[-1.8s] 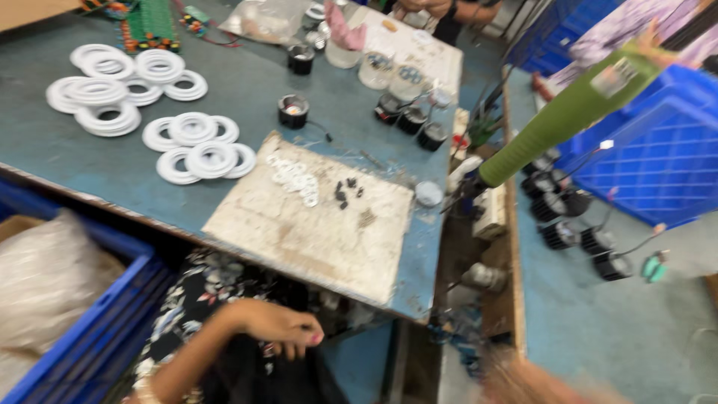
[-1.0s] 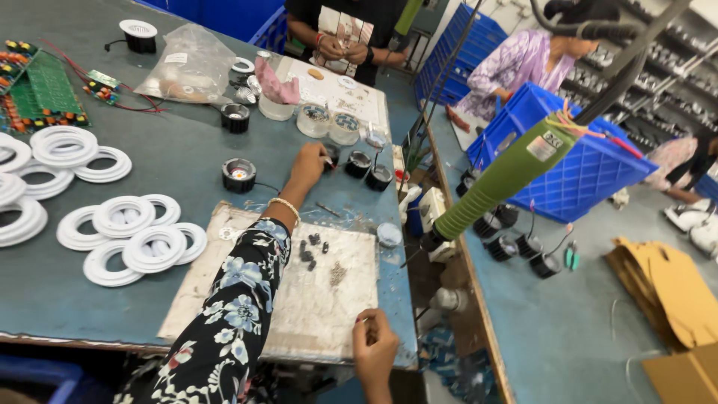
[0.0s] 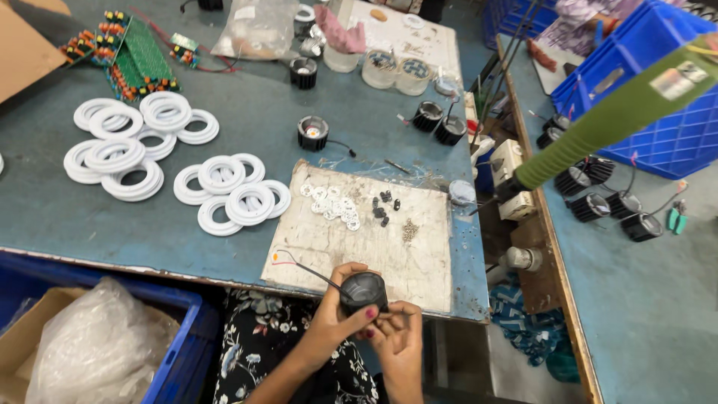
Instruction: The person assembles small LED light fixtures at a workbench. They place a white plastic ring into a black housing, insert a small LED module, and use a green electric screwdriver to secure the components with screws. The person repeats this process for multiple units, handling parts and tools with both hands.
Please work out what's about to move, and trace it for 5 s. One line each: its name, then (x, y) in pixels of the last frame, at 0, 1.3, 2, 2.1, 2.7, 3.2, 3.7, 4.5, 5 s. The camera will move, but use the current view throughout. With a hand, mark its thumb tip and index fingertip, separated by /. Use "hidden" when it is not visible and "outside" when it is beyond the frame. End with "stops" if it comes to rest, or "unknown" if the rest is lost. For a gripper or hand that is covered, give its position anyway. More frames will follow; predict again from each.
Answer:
black finned light housing with cable: (363, 294) (376, 298) (371, 263) (372, 261) (365, 268) (368, 269) (365, 272) (366, 263) (366, 263)
small yellow LED chip: (276, 257) hidden hidden hidden hidden hidden (381, 262) (381, 253) (383, 256)
left hand: (374, 312)/(367, 273) (396, 328)/(382, 261) (400, 285)/(364, 241) (398, 282)/(369, 238) (373, 259)/(362, 241) (369, 259)/(372, 248) (369, 268)/(376, 261) (228, 227)/(229, 155) (257, 213)/(258, 196)
right hand: (372, 329)/(391, 304) (382, 310)/(385, 294) (390, 262)/(386, 262) (390, 260)/(386, 258) (389, 260)/(390, 250) (388, 257)/(389, 248) (389, 269)/(385, 263) (383, 264)/(384, 259) (384, 287)/(386, 280)

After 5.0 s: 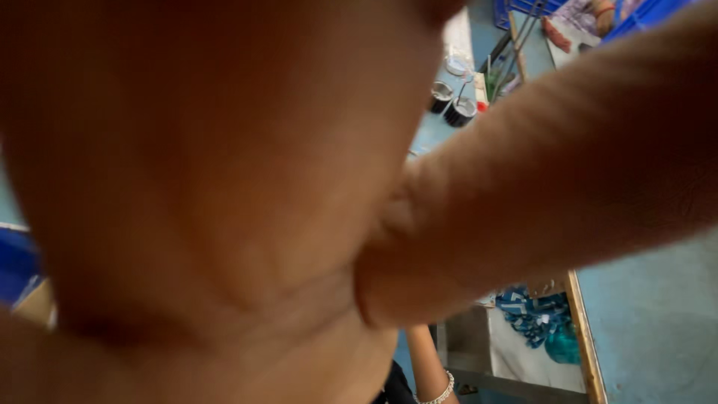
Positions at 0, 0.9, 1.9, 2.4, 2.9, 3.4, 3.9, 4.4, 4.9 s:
small yellow LED chip: (394, 234) (397, 239) (387, 233) (386, 234) (373, 234) (379, 238) (377, 238) (377, 240) (386, 234)
small white round LED holder: hidden hidden hidden hidden hidden hidden (374, 172) (417, 237) (395, 239)
left hand: (267, 192)/(267, 175) (238, 133)/(238, 111) (273, 200)/(273, 179) (352, 245)/(358, 222) (368, 243)/(367, 242) (372, 245)/(371, 241) (369, 243)/(369, 240) (369, 244)/(370, 243) (376, 238)/(382, 234)
right hand: (394, 266)/(396, 260) (394, 249)/(395, 245) (386, 243)/(386, 240) (385, 243)/(382, 240) (399, 220)/(394, 218) (345, 174)/(360, 170) (381, 174)/(374, 171) (430, 243)/(415, 226) (405, 241)/(402, 233)

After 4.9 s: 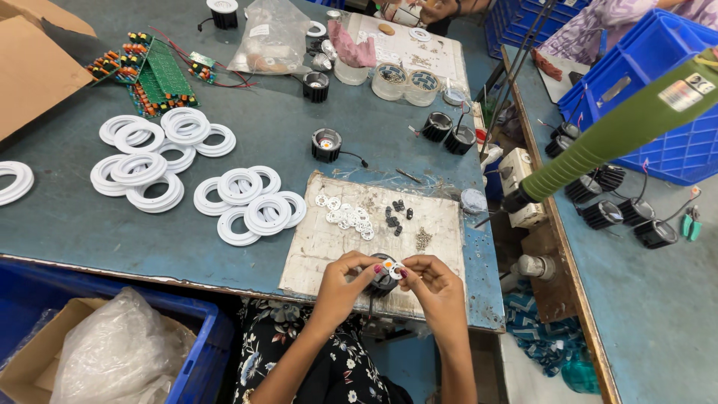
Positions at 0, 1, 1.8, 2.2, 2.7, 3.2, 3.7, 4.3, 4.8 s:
right hand: (406, 273)/(403, 264) (399, 268)/(396, 260) (402, 274)/(398, 268) (399, 282)/(397, 275) (398, 287)/(399, 284) (399, 280)/(393, 272) (397, 279)/(392, 273) (492, 222)/(495, 210) (497, 211)/(494, 207)

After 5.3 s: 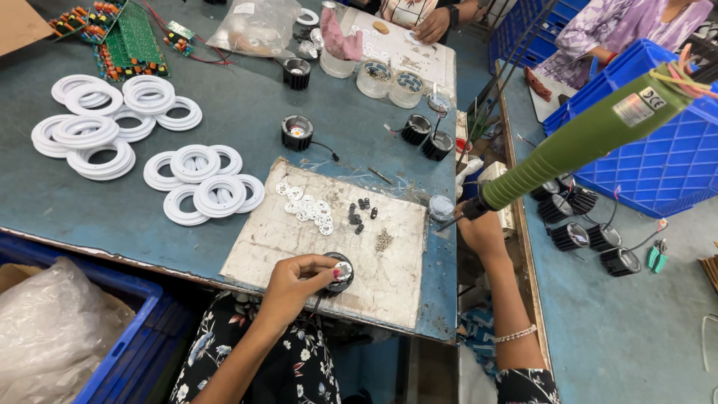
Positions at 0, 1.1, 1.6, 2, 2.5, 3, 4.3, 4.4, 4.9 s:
thin paste applicator stick: hidden hidden hidden hidden (449, 219) (450, 239) (354, 277) stops
right hand: (458, 214)/(459, 211) (468, 223)/(464, 223) (459, 216)/(457, 213) (457, 223)/(453, 220) (463, 224)/(456, 222) (464, 247)/(458, 244) (357, 300)/(359, 283) (356, 301)/(358, 283) (370, 305)/(359, 283)

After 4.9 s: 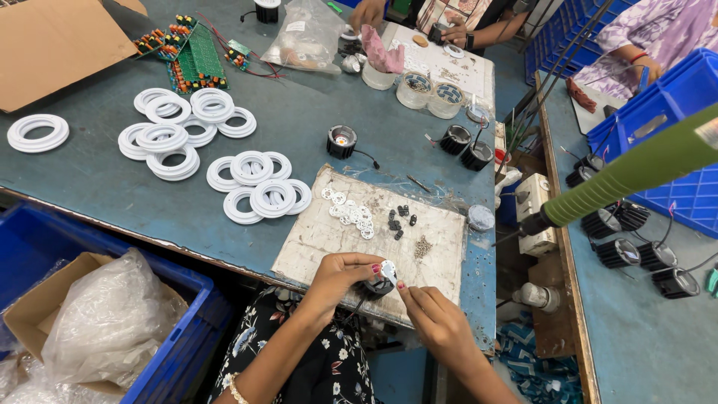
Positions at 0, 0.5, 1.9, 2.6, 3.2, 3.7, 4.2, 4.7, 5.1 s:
thin paste applicator stick: (395, 279) (400, 280) hidden (478, 260) (405, 281) (402, 283) (401, 285) (499, 247) hidden
right hand: (412, 304)/(402, 282) (422, 301)/(412, 282) (498, 236)/(498, 237) (488, 265)/(480, 261) (414, 300)/(416, 284) (414, 305)/(413, 287) (414, 306)/(413, 288) (507, 256)/(504, 253) (490, 234)/(487, 222)

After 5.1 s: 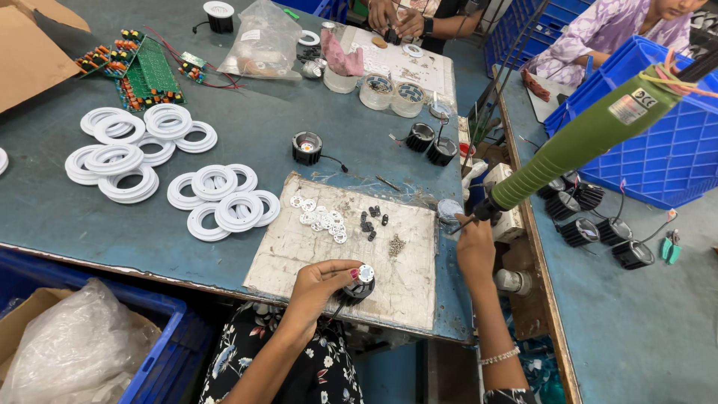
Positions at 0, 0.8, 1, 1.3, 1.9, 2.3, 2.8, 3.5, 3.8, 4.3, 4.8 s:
small yellow LED chip: hidden hidden hidden hidden hidden hidden hidden hidden (358, 270) (361, 273) (368, 283)
left hand: (352, 274)/(360, 268) (353, 280)/(358, 266) (350, 281)/(351, 269) (350, 284)/(350, 273) (350, 285)/(348, 273) (350, 288)/(348, 284) (351, 287)/(348, 279) (348, 282)/(347, 276) (347, 275)/(349, 270) (356, 297)/(341, 257) (373, 311)/(342, 265)
right hand: (464, 226)/(460, 214) (376, 280)/(370, 268) (377, 279)/(369, 271) (373, 279)/(366, 273) (370, 285)/(370, 278) (371, 284)/(370, 277) (372, 288)/(371, 279) (372, 278)/(369, 276) (368, 273)/(365, 272) (372, 272)/(367, 275) (380, 287)/(377, 285)

